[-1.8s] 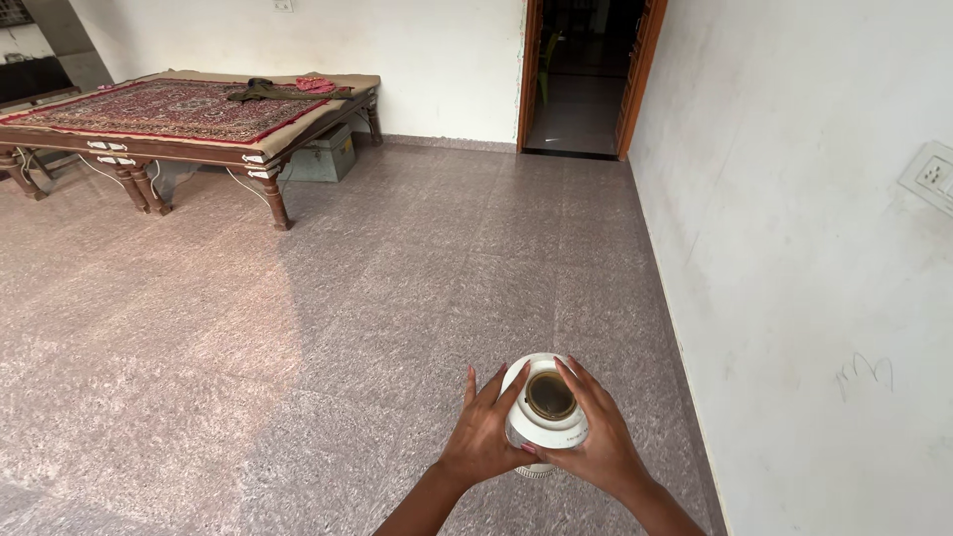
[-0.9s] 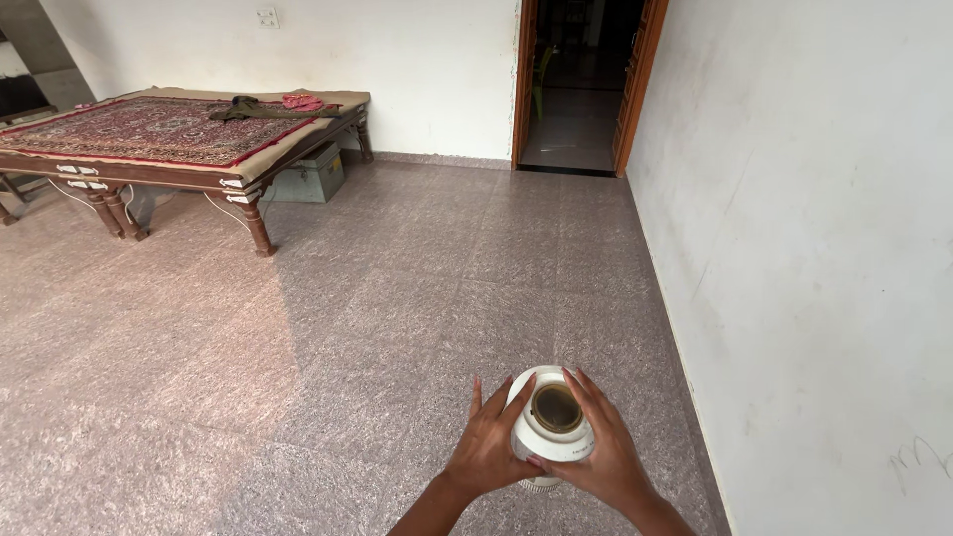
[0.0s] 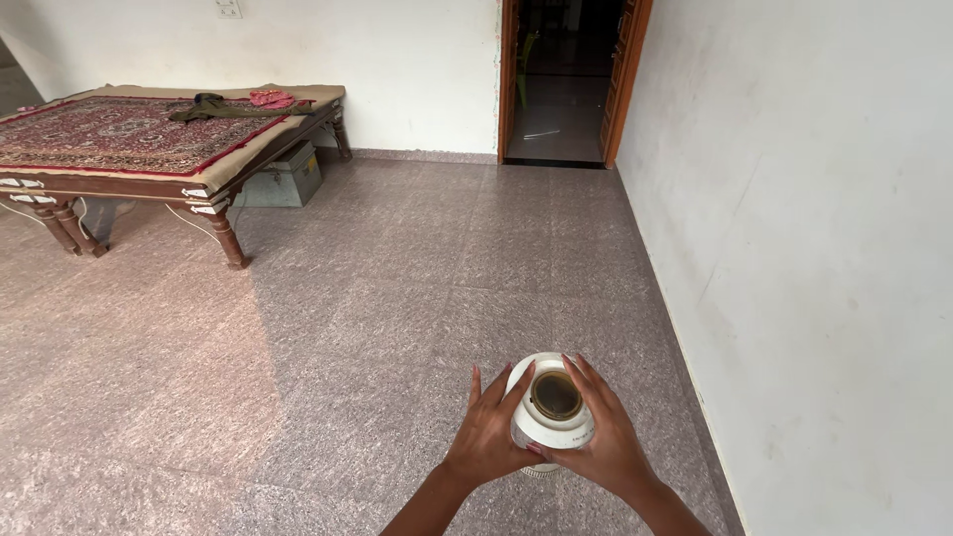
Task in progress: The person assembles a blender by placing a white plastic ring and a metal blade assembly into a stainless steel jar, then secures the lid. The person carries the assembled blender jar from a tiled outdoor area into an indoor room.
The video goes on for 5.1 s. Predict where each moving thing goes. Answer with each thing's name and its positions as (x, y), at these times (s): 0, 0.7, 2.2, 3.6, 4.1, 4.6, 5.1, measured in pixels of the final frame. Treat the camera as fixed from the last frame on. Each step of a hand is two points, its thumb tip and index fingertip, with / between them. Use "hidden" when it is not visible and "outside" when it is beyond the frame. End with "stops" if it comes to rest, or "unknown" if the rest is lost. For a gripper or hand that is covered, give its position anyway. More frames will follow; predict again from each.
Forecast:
steel blender jar with white lid: (552, 406) (574, 319) (567, 208) (552, 151) (545, 140) (558, 129) (570, 121)
left hand: (557, 465)/(528, 363) (577, 367)/(551, 288) (564, 241)/(554, 187) (550, 178)/(543, 136) (543, 165)/(537, 126) (557, 152)/(550, 115) (569, 145)/(560, 110)
right hand: (534, 455)/(564, 359) (563, 356)/(580, 279) (554, 227)/(576, 181) (541, 164)/(560, 129) (534, 152)/(552, 119) (550, 140)/(566, 109) (562, 132)/(580, 99)

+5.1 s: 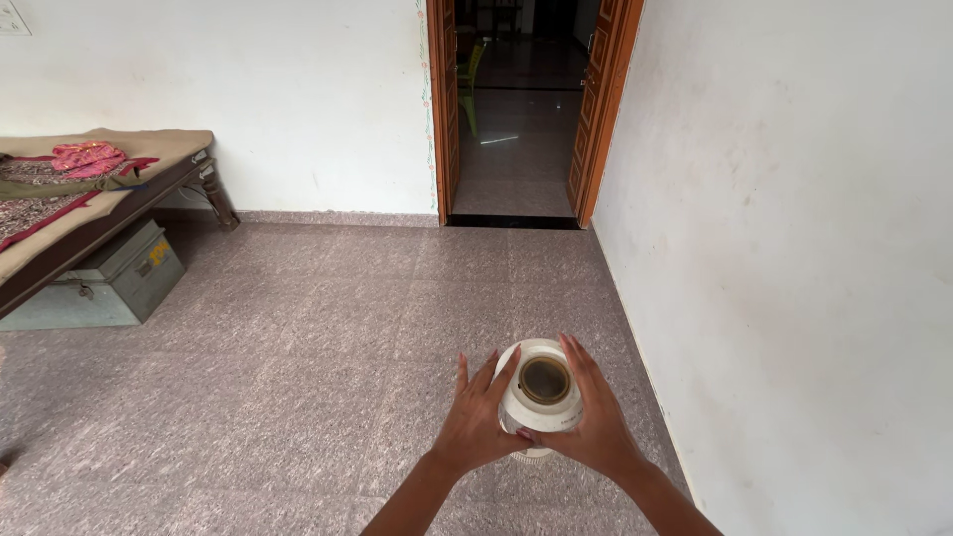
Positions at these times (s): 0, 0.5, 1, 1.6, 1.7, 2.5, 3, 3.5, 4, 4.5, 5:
steel blender jar with white lid: (541, 393) (526, 324) (518, 275) (544, 224) (548, 218) (544, 179) (526, 162) (526, 150) (538, 131) (537, 125) (522, 110)
left hand: (541, 448)/(514, 349) (528, 370)/(507, 289) (518, 317)/(503, 244) (545, 259)/(528, 200) (550, 253)/(532, 196) (546, 207)/(532, 158) (526, 190)/(517, 143) (527, 176)/(516, 135) (539, 155)/(527, 117) (538, 146)/(528, 111) (521, 130)/(515, 98)
right hand: (521, 440)/(564, 340) (507, 357)/(546, 278) (500, 302)/(539, 235) (529, 247)/(557, 189) (535, 239)/(563, 184) (532, 196)/(556, 151) (514, 176)/(540, 137) (515, 164)/(538, 125) (528, 144)/(546, 107) (529, 136)/(546, 104) (513, 121)/(532, 91)

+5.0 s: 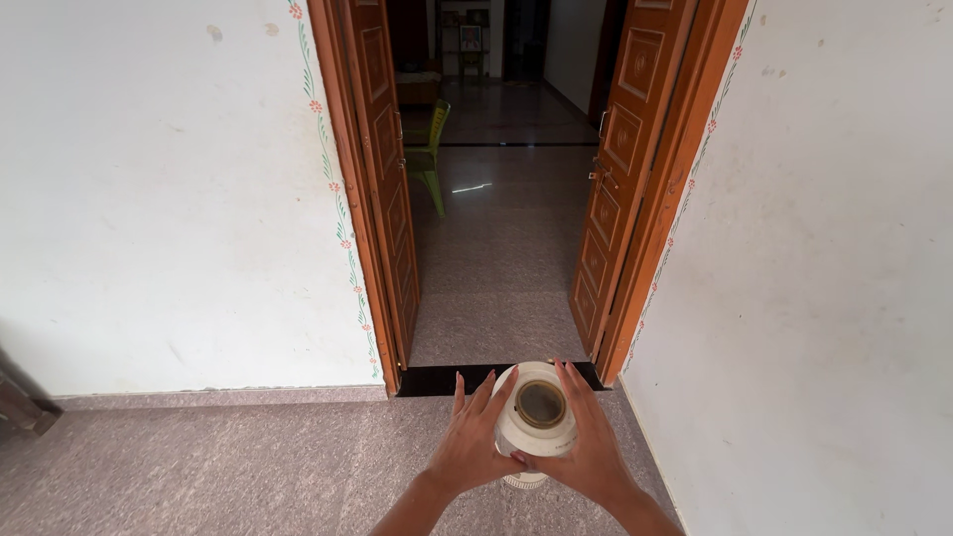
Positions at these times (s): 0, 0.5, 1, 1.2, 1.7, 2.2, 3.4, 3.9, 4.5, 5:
steel blender jar with white lid: (536, 417) (525, 364) (538, 300) (542, 284) (524, 253) (500, 219) (523, 174) (517, 163) (505, 143) (511, 135)
left hand: (536, 469)/(512, 371) (525, 412)/(505, 325) (537, 338)/(519, 271) (540, 322)/(522, 259) (524, 285)/(507, 231) (499, 245)/(487, 200) (522, 193)/(513, 159) (514, 181)/(509, 150) (502, 160)/(499, 131) (510, 151)/(504, 125)
right hand: (514, 464)/(559, 362) (504, 400)/(547, 316) (524, 326)/(555, 258) (531, 309)/(557, 246) (515, 271)/(538, 218) (489, 235)/(513, 191) (516, 188)/(530, 150) (511, 175)/(525, 141) (499, 154)/(513, 124) (507, 143)/(517, 115)

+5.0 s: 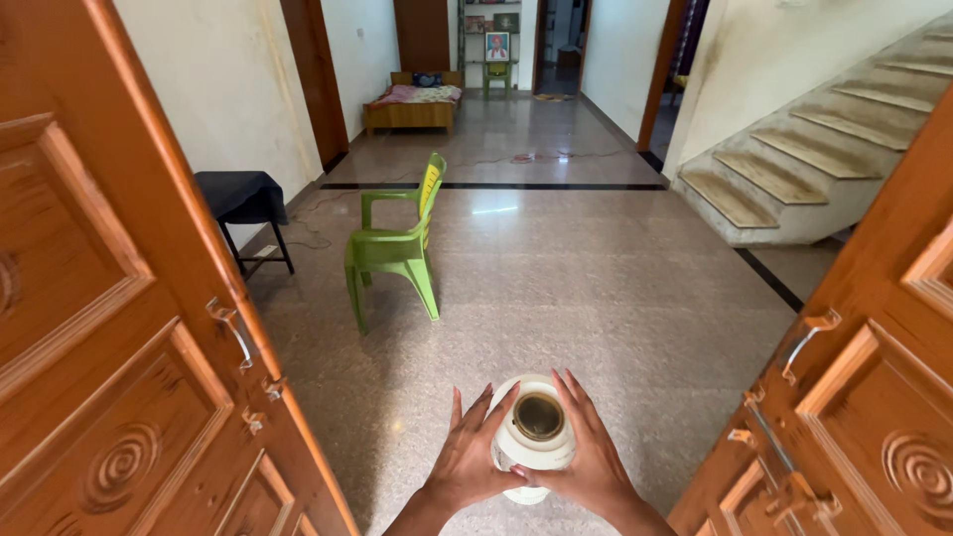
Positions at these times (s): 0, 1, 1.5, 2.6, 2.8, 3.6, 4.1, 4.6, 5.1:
steel blender jar with white lid: (533, 430) (486, 300) (470, 276) (463, 218) (447, 212) (356, 191) (309, 184) (273, 179) (215, 192)
left hand: (529, 480)/(515, 383) (485, 337)/(472, 273) (471, 312)/(457, 251) (466, 248)/(446, 202) (451, 241)/(431, 198) (363, 217)/(339, 179) (320, 207)/(289, 174) (287, 201)/(250, 171) (231, 214)/(187, 186)
right hand: (517, 475)/(554, 367) (475, 327)/(497, 255) (458, 300)/(481, 232) (459, 232)/(465, 183) (445, 227)/(450, 180) (356, 203)/(355, 161) (313, 196)/(303, 156) (281, 189)/(263, 153) (225, 203)/(198, 165)

